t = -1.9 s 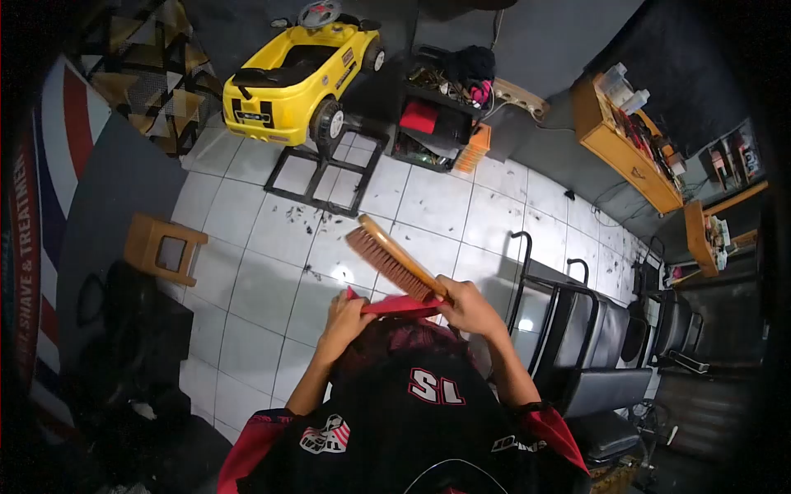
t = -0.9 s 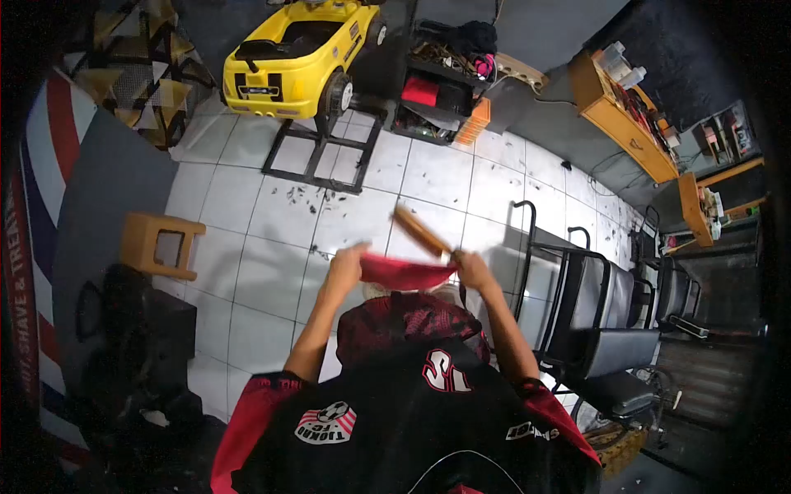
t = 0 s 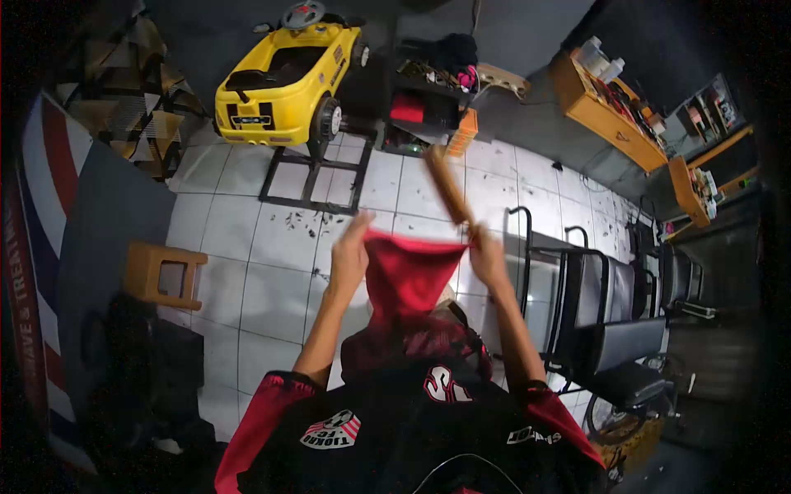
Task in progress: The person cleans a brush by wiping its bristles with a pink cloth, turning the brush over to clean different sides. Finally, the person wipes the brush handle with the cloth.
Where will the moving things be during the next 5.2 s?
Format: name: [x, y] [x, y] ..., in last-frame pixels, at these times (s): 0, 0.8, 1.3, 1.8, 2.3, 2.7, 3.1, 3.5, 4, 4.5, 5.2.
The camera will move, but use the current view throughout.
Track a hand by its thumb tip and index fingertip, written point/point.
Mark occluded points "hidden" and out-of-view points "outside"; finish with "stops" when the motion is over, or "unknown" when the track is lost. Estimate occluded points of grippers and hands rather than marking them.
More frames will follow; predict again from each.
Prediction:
wooden hand brush: [449, 189] [464, 226] [582, 219] [484, 287] [593, 222] [486, 296] [588, 238] [506, 287] [550, 257] [522, 246] [496, 284]
pink cloth: [409, 269] [442, 293] [514, 251] [589, 203] [592, 237] [613, 231] [601, 252] [605, 242] [600, 270] [593, 241] [608, 233]
left hand: [356, 238]/[370, 215] [426, 304]/[424, 290] [512, 243]/[505, 250] [588, 160]/[589, 171] [597, 216]/[595, 219] [610, 188]/[608, 192] [600, 244]/[597, 246] [600, 220]/[592, 226] [600, 259]/[593, 262] [586, 226]/[580, 229] [600, 209]/[591, 208]
right hand: [477, 242]/[471, 230] [477, 283]/[477, 278] [581, 252]/[563, 266] [495, 293]/[494, 306] [582, 254]/[568, 247] [496, 303]/[497, 309] [590, 266]/[574, 270] [514, 297]/[517, 299] [567, 276]/[558, 286] [539, 267]/[529, 278] [508, 296]/[509, 305]

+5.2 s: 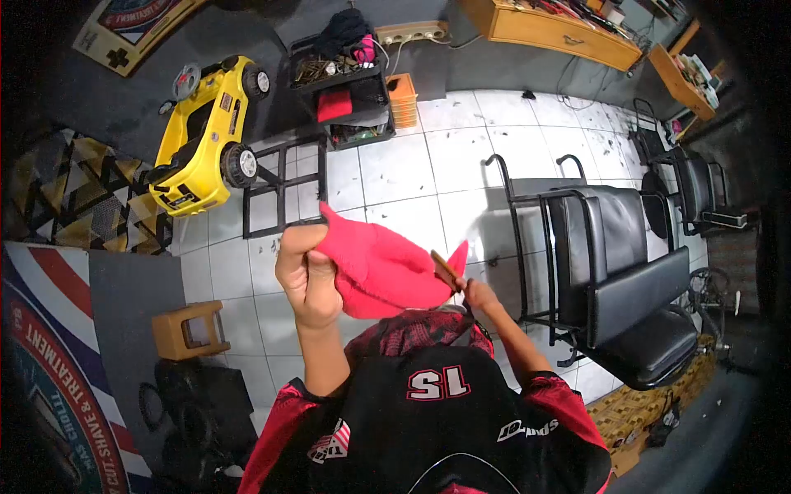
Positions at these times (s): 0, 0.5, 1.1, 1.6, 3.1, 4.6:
wooden hand brush: [445, 270] [451, 251] [464, 208] [435, 281] [406, 223] [440, 265]
pink cloth: [381, 268] [401, 246] [410, 232] [335, 263] [389, 250] [340, 265]
left hand: [315, 256]/[332, 243] [385, 212]/[390, 201] [386, 207]/[399, 205] [260, 230]/[276, 217] [374, 208]/[384, 202] [253, 227]/[270, 208]
right hand: [460, 281]/[468, 288] [409, 260]/[403, 247] [474, 229]/[455, 243] [439, 286]/[454, 287] [421, 266]/[400, 244] [448, 273]/[456, 272]

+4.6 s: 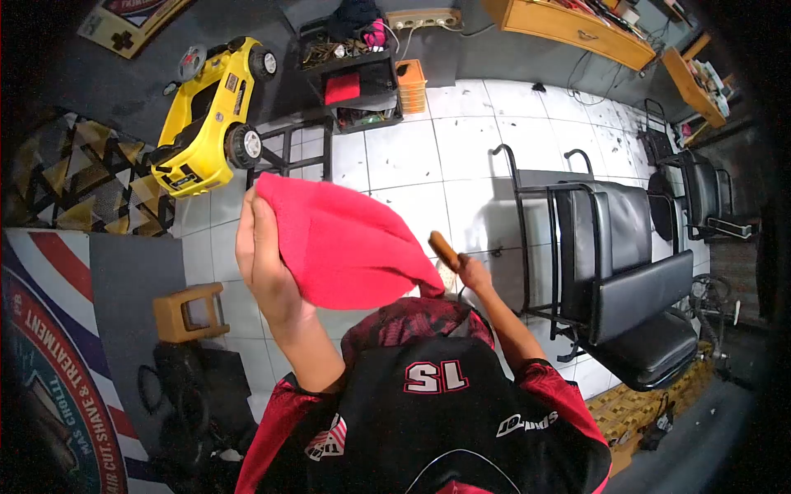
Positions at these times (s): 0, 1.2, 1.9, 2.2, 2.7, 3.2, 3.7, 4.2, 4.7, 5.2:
wooden hand brush: [445, 252] [451, 182] [446, 232] [418, 195] [444, 256] [377, 220] [439, 224] [486, 172] [497, 185] [454, 269]
pink cloth: [346, 245] [407, 232] [386, 228] [392, 243] [343, 234] [373, 234] [387, 258] [406, 239] [428, 209] [382, 236]
left hand: [255, 202]/[274, 183] [374, 191]/[390, 189] [317, 205]/[350, 187] [351, 202]/[374, 196] [250, 208]/[273, 205] [321, 192]/[335, 193] [384, 226]/[375, 218] [360, 216]/[360, 218] [413, 199]/[411, 201] [306, 199]/[319, 191]
right hand: [453, 260]/[460, 260] [467, 222]/[453, 203] [454, 246]/[455, 244] [446, 245]/[430, 213] [454, 268]/[457, 266] [412, 259]/[398, 236] [435, 254]/[445, 249] [463, 214]/[469, 207] [501, 226]/[469, 206] [457, 278]/[466, 282]

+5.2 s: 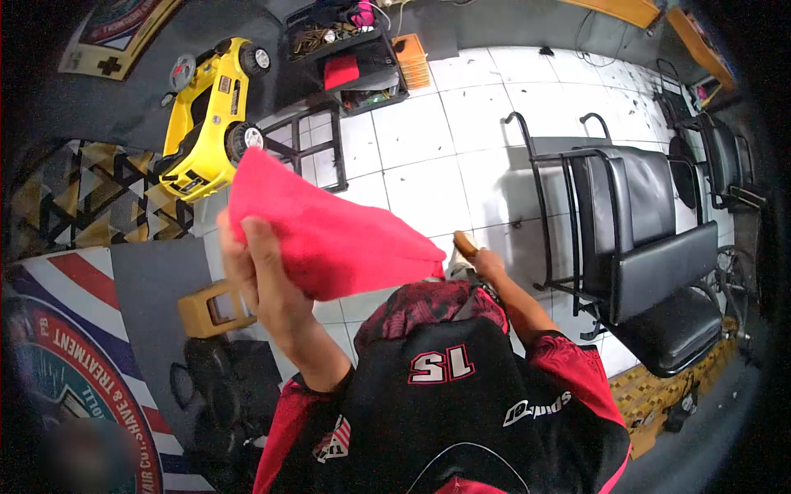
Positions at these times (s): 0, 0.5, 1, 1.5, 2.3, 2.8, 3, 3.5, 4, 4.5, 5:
wooden hand brush: [466, 246] [350, 220] [454, 223] [352, 207] [373, 184] [436, 231] [432, 193] [393, 220] [405, 175] [397, 236] [369, 178]
pink cloth: [331, 237] [364, 267] [310, 249] [319, 231] [329, 227] [305, 237] [325, 223] [294, 238] [334, 230] [295, 263] [330, 271]
left hand: [246, 214]/[263, 201] [298, 205]/[310, 190] [210, 263]/[186, 237] [250, 214]/[240, 185] [287, 195]/[282, 171] [230, 221]/[228, 198] [256, 208]/[259, 186] [252, 220]/[250, 200] [288, 213]/[295, 198] [210, 234]/[210, 216] [257, 223]/[258, 210]
right hand: [469, 256]/[480, 259] [409, 256]/[405, 253] [466, 230]/[479, 246] [393, 243]/[395, 250] [411, 235]/[389, 247] [452, 243]/[463, 253] [448, 214]/[452, 232] [418, 238]/[428, 240] [430, 206]/[433, 229] [423, 253]/[434, 247] [404, 218]/[399, 242]

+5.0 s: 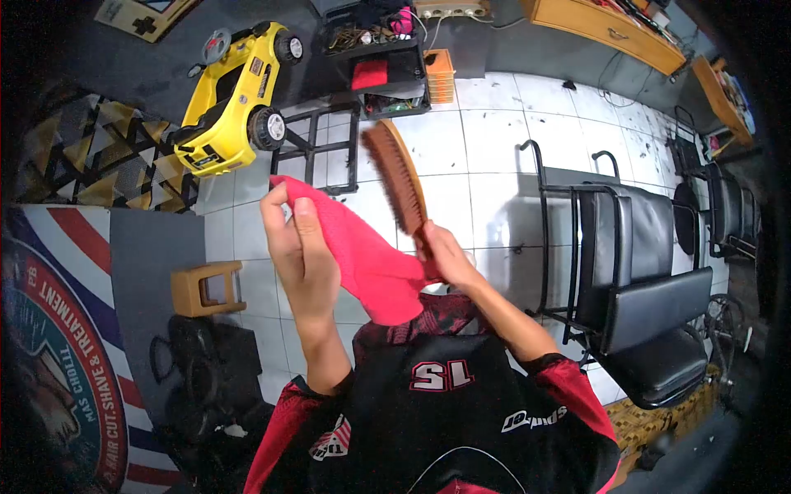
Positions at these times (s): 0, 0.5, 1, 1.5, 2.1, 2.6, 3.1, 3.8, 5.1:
wooden hand brush: [399, 180] [434, 256] [398, 198] [447, 246] [391, 251] [444, 234] [386, 241] [369, 186] [432, 259]
pink cloth: [365, 259] [324, 257] [370, 257] [326, 268] [338, 273] [326, 257] [303, 262] [323, 243] [259, 242]
left hand: [300, 200]/[300, 188] [229, 222]/[238, 201] [342, 209]/[344, 191] [244, 234]/[247, 216] [279, 239]/[278, 225] [253, 225]/[258, 210] [246, 226]/[243, 210] [277, 189]/[282, 179] [250, 249]/[196, 172]
right hand: [427, 224]/[418, 246] [453, 265]/[465, 270] [419, 247]/[406, 268] [461, 257]/[471, 265] [427, 261]/[437, 272] [461, 251]/[472, 258] [415, 254]/[427, 257] [398, 246]/[388, 266] [449, 263]/[459, 267]

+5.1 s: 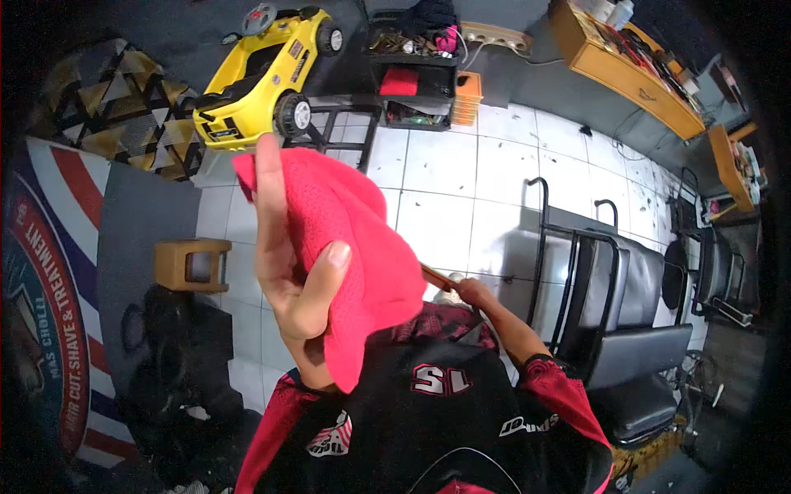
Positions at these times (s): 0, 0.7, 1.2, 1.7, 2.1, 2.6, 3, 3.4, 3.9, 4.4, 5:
wooden hand brush: [435, 278] [414, 260] [453, 214] [416, 257] [443, 265] [449, 273] [454, 279] [428, 187] [440, 268] [436, 193] [448, 277]
pink cloth: [350, 247] [369, 248] [378, 247] [378, 249] [359, 257] [377, 222] [345, 240] [408, 239] [386, 249] [409, 222] [345, 248]
left hand: [350, 255]/[272, 147] [394, 270]/[317, 131] [365, 244]/[284, 149] [389, 276]/[292, 151] [329, 282]/[256, 170] [402, 247]/[306, 139] [331, 265]/[253, 155] [429, 262]/[358, 146] [380, 279]/[336, 144] [421, 246]/[349, 141] [327, 258]/[269, 146]
right hand: [452, 285]/[459, 289] [422, 266]/[424, 268] [466, 237]/[466, 257] [417, 258]/[420, 261] [457, 279]/[464, 285] [411, 266]/[410, 272] [464, 288]/[469, 291] [448, 254]/[428, 263] [451, 281]/[459, 289] [465, 259]/[450, 285] [457, 285]/[469, 293]

